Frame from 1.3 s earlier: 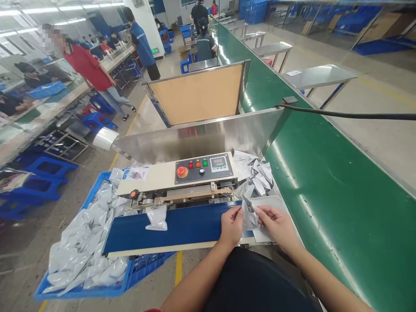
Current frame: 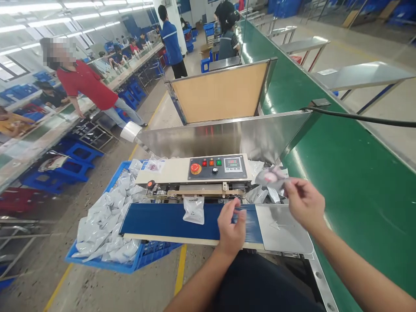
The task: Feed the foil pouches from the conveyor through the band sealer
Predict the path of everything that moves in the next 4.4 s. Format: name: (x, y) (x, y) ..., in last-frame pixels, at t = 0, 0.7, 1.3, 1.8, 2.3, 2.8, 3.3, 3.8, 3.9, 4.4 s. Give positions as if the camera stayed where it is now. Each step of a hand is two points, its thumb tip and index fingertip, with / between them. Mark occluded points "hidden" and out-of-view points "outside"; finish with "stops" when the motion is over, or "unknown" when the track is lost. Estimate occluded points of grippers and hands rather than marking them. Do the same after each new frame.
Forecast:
silver foil pouch: (272, 179) (247, 207) (206, 207) (173, 210) (173, 210) hidden hidden hidden hidden hidden
silver foil pouch: hidden hidden hidden (265, 217) (261, 223) (243, 211) (207, 208) (176, 207) stops
silver foil pouch: hidden hidden hidden hidden hidden hidden hidden (274, 182) (267, 201) (258, 211)
left hand: (242, 210)/(240, 199) (241, 198)/(242, 209) (211, 213)/(215, 212) (263, 212)/(268, 217) (250, 205)/(246, 214) (233, 197)/(235, 205) (194, 218)/(196, 217) (253, 213)/(251, 201) (263, 208)/(263, 198) (249, 202)/(249, 216)
right hand: (286, 182)/(284, 184) (256, 196)/(257, 201) (250, 163)/(250, 164) (272, 217)/(271, 215) (268, 209)/(270, 217) (248, 198)/(252, 209) (246, 163)/(245, 164) (279, 185)/(279, 188) (278, 203)/(276, 203) (267, 203)/(270, 213)

